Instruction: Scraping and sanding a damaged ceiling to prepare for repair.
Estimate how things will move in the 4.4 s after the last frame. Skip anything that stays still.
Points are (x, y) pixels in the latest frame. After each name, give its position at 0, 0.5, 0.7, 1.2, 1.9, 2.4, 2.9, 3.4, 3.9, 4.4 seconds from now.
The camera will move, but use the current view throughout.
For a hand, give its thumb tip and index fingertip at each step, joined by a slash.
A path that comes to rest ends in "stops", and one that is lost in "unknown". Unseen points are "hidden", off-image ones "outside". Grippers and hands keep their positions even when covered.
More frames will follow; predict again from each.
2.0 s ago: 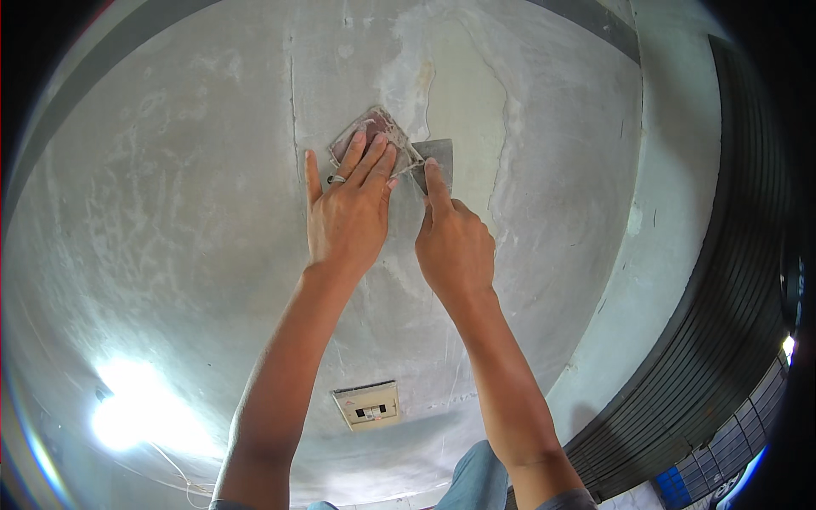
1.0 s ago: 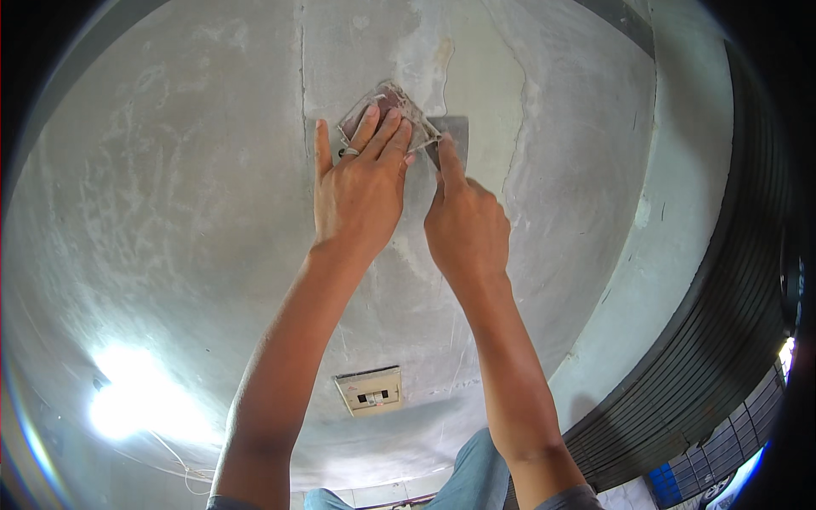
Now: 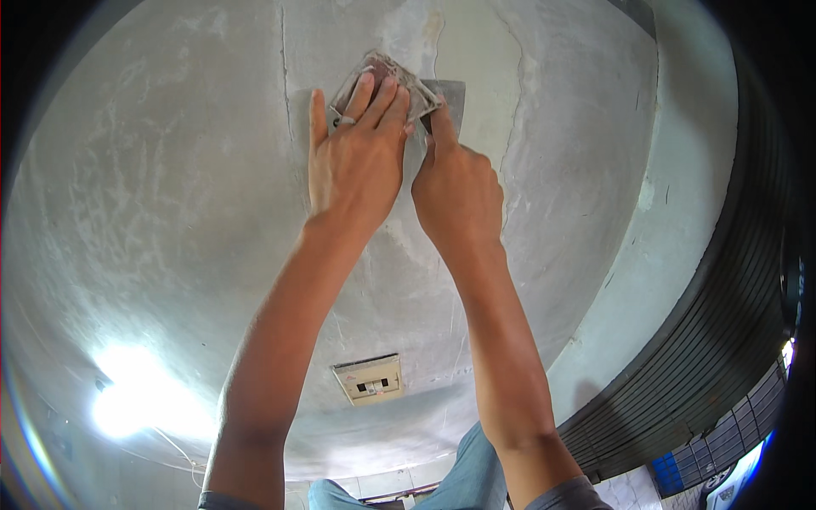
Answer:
folded sandpaper: (381, 89) (381, 103) (381, 88) (382, 103) (385, 102) (379, 108) (364, 108) (365, 113) (366, 105) (374, 96)
metal putty knife: (444, 108) (441, 121) (441, 106) (441, 121) (444, 113) (440, 126) (434, 124) (431, 109) (425, 107) (431, 78)
left hand: (402, 128)/(399, 98) (399, 137)/(400, 107) (402, 126)/(399, 96) (401, 137)/(399, 108) (401, 133)/(404, 106) (395, 146)/(394, 121) (380, 144)/(380, 114) (374, 154)/(381, 119) (384, 146)/(384, 114) (389, 134)/(388, 102)
right hand: (431, 156)/(440, 114) (435, 163)/(443, 118) (435, 159)/(442, 115) (436, 160)/(443, 119) (442, 149)/(446, 117) (441, 170)/(442, 129) (438, 177)/(440, 126) (432, 170)/(437, 114) (431, 142)/(433, 105) (434, 128)/(438, 82)

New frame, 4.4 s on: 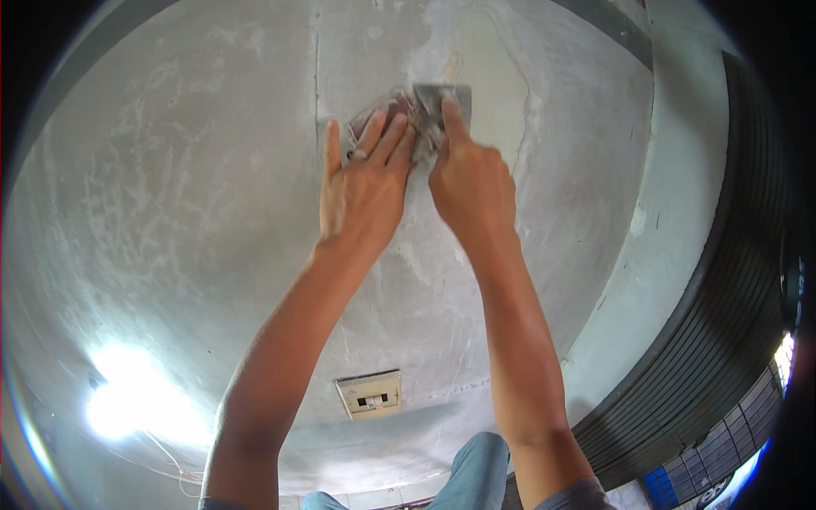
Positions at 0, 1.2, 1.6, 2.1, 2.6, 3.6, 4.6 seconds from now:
folded sandpaper: (393, 125) (402, 96) (380, 142) (372, 120) (377, 153) (387, 144) (383, 133)
metal putty knife: (446, 111) (454, 90) (447, 147) (444, 145) (442, 176) (450, 141) (440, 140)
left hand: (404, 162)/(405, 132) (405, 122)/(410, 93) (388, 169)/(395, 140) (385, 163)/(395, 131) (387, 201)/(393, 167) (395, 185)/(400, 154) (401, 172)/(402, 142)
right hand: (447, 158)/(452, 115) (461, 112)/(458, 86) (452, 178)/(450, 141) (455, 189)/(452, 147) (447, 227)/(447, 177) (449, 192)/(453, 147) (441, 192)/(447, 144)

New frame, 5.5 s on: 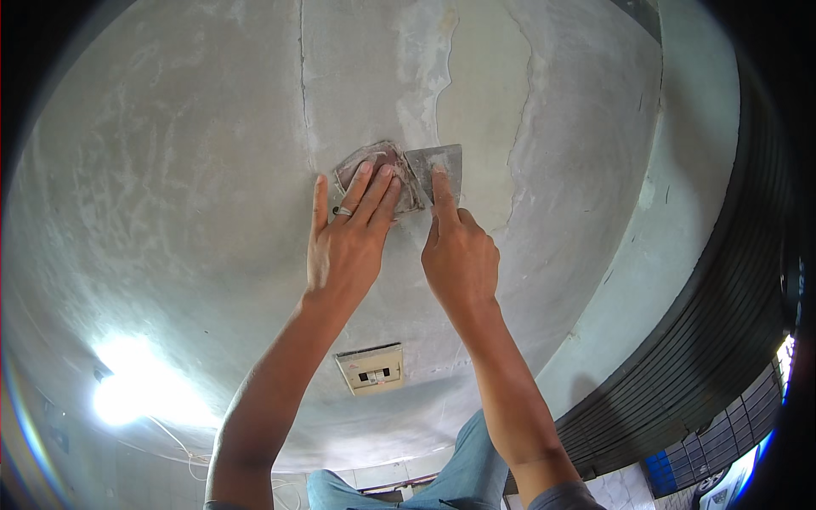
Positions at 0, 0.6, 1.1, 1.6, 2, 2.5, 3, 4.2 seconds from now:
folded sandpaper: (379, 177) (389, 123) (393, 115) (384, 194) (381, 201) (388, 157) (388, 152) (390, 371)
metal putty knife: (437, 172) (448, 105) (449, 85) (440, 181) (444, 182) (445, 149) (451, 153) (448, 358)
left hand: (387, 211)/(396, 180) (391, 167)/(401, 134) (403, 158)/(411, 125) (391, 233)/(401, 201) (392, 241)/(401, 206) (399, 209)/(407, 171) (401, 198)/(410, 163) (401, 391)/(404, 370)
right hand: (440, 221)/(443, 168) (451, 150)/(453, 102) (452, 136)/(454, 83) (447, 228)/(446, 171) (455, 226)/(452, 177) (460, 203)/(447, 155) (468, 202)/(456, 153) (441, 382)/(449, 358)

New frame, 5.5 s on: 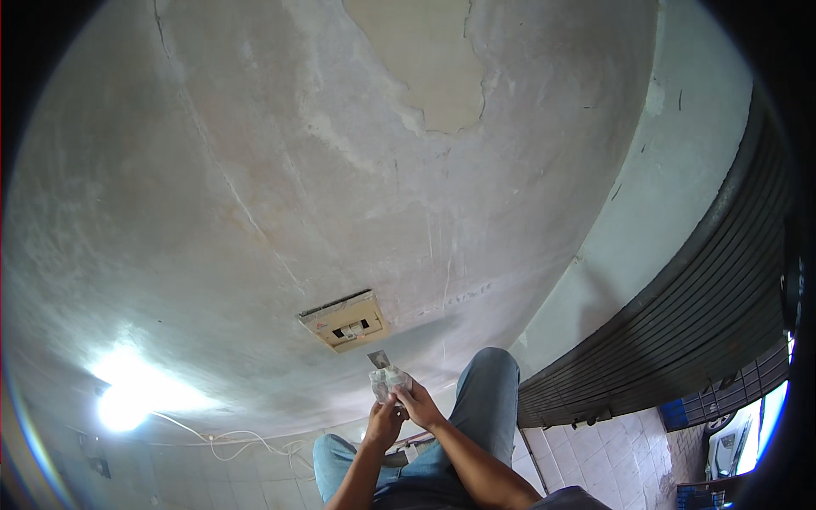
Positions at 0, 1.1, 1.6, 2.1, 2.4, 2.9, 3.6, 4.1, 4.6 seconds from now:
folded sandpaper: (389, 382) (422, 363) (445, 322) (441, 180) (438, 189) (450, 182) (491, 136) (492, 136) (489, 125)
metal putty knife: (380, 362) (340, 280) (373, 144) (389, 151) (383, 166) (396, 180) (448, 126) (463, 112) (469, 99)
left hand: (390, 393)/(398, 389) (338, 334)/(331, 293) (315, 210)/(364, 163) (343, 214)/(387, 168) (346, 226)/(386, 182) (365, 242)/(397, 192) (405, 197)/(443, 149) (435, 185)/(459, 131) (440, 167)/(462, 116)
right hand: (394, 389)/(390, 374) (428, 363)/(427, 356) (447, 326)/(460, 306) (426, 202)/(429, 165) (434, 204)/(433, 173) (450, 200)/(454, 168) (473, 162)/(486, 127) (482, 157)/(493, 127) (490, 147)/(497, 114)

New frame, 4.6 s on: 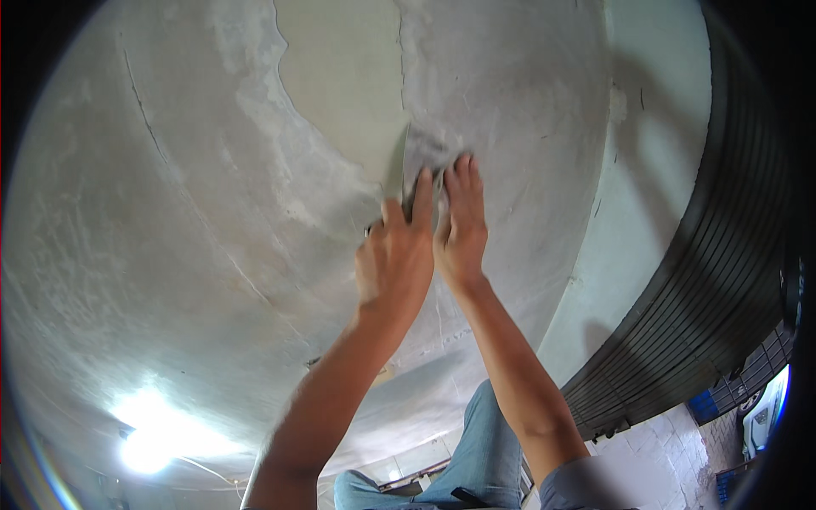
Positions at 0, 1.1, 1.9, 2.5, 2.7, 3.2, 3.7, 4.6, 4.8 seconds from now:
folded sandpaper: (450, 176) outside outside (285, 22) outside outside outside hidden (164, 59)
metal putty knife: (425, 158) (363, 340) (395, 301) (279, 112) (285, 90) (265, 60) (266, 40) (307, 193) (285, 252)
left hand: (408, 225)/(420, 176) (363, 380)/(362, 351) (395, 347)/(390, 314) (294, 196)/(287, 138) (293, 173)/(287, 112) (282, 144)/(277, 83) (275, 124)/(269, 63) (313, 273)/(301, 215) (300, 312)/(286, 264)
right hand: (454, 196)/(454, 165) (413, 10)/outside outside (314, 26)/(269, 20) outside outside outside unknown

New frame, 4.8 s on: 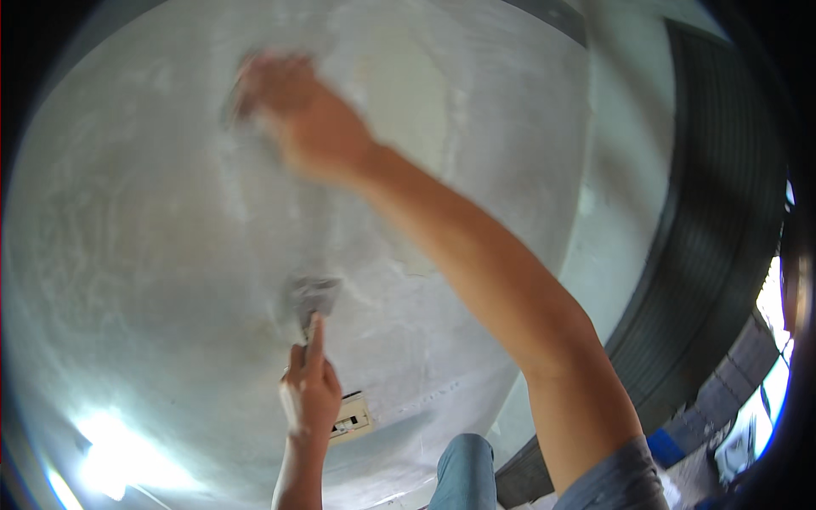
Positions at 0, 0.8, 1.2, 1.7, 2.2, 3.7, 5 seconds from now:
folded sandpaper: (255, 87) (467, 261) (444, 273) (410, 328) (405, 358) (446, 290) (469, 248)
metal putty knife: (315, 303) (365, 375) (344, 398) (329, 395) (321, 401) (328, 383) (366, 287)
left hand: (317, 359)/(318, 314) (357, 419)/(363, 383) (345, 435)/(345, 405) (330, 434)/(328, 405) (322, 442)/(322, 412) (330, 427)/(329, 395) (350, 349)/(364, 308)
right hand: (285, 102)/(256, 95) (466, 279)/(461, 253) (441, 295)/(435, 270) (415, 345)/(413, 321) (412, 378)/(420, 351) (431, 315)/(443, 288) (455, 278)/(466, 247)

